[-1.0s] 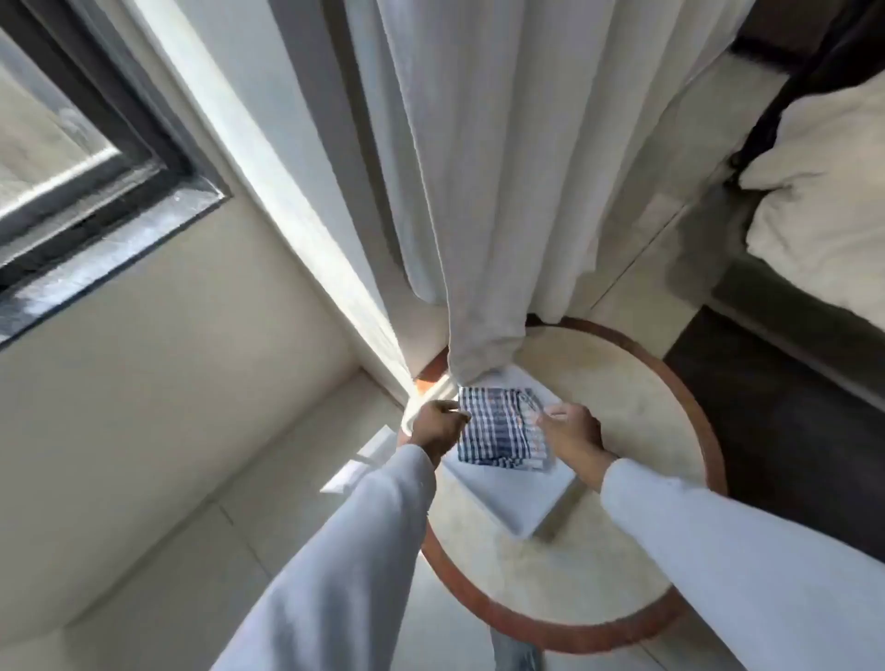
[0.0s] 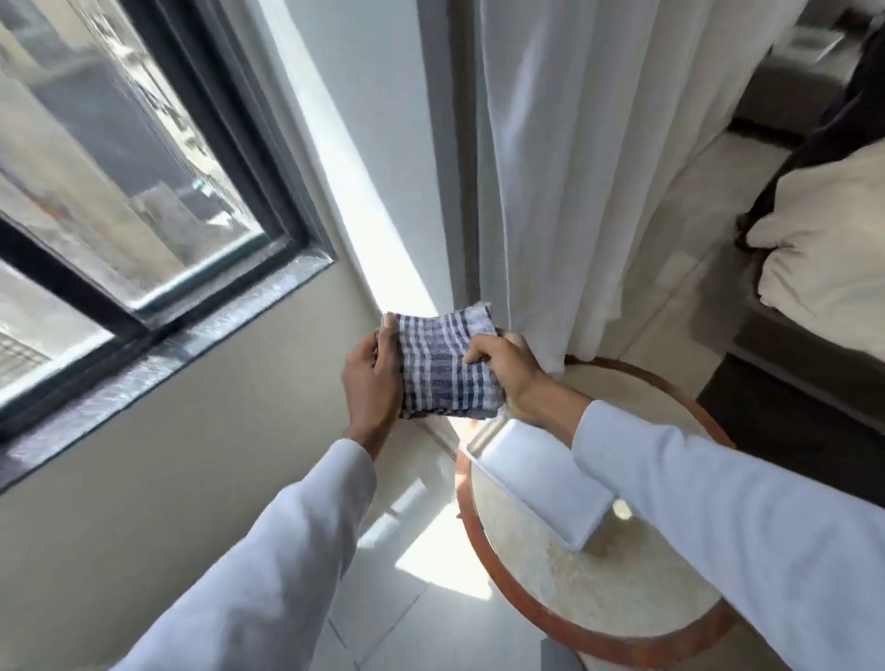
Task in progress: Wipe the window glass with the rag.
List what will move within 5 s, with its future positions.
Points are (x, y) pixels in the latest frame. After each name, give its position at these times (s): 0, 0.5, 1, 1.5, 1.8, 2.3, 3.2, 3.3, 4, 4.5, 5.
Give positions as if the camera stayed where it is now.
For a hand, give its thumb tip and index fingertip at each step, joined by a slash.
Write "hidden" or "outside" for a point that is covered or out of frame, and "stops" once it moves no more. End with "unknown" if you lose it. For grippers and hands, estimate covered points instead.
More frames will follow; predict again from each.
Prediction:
blue and white checkered rag: (447, 364) hidden outside outside outside outside hidden outside outside outside outside

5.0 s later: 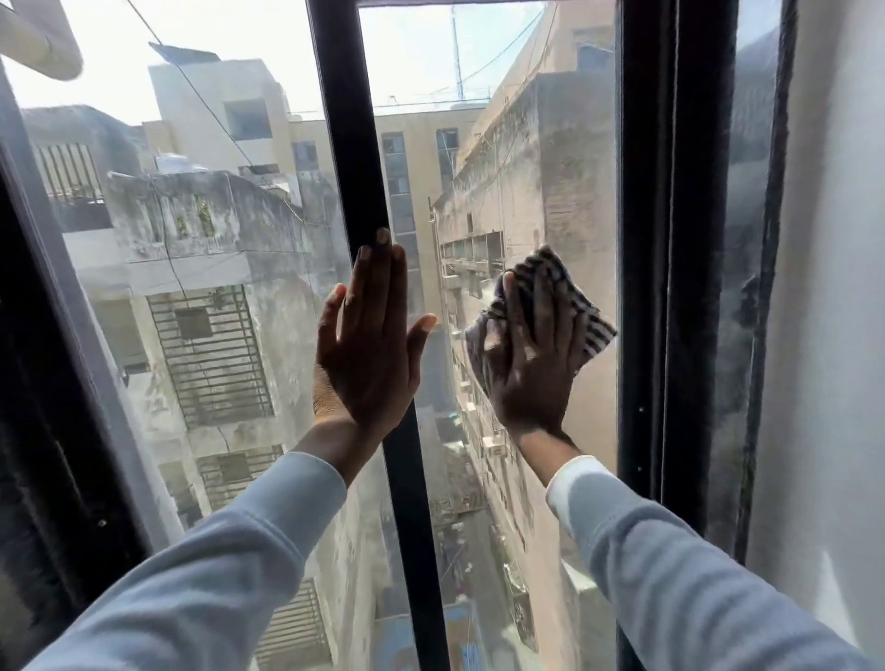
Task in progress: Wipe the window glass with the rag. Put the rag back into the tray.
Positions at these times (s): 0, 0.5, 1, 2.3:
blue and white checkered rag: (542, 318) (529, 355) (528, 441) hidden
left hand: (416, 310)/(382, 246) (414, 318)/(387, 252) (452, 306)/(466, 348) outside
right hand: (501, 320)/(520, 279) (526, 350)/(532, 323) (583, 362)/(521, 445) unknown

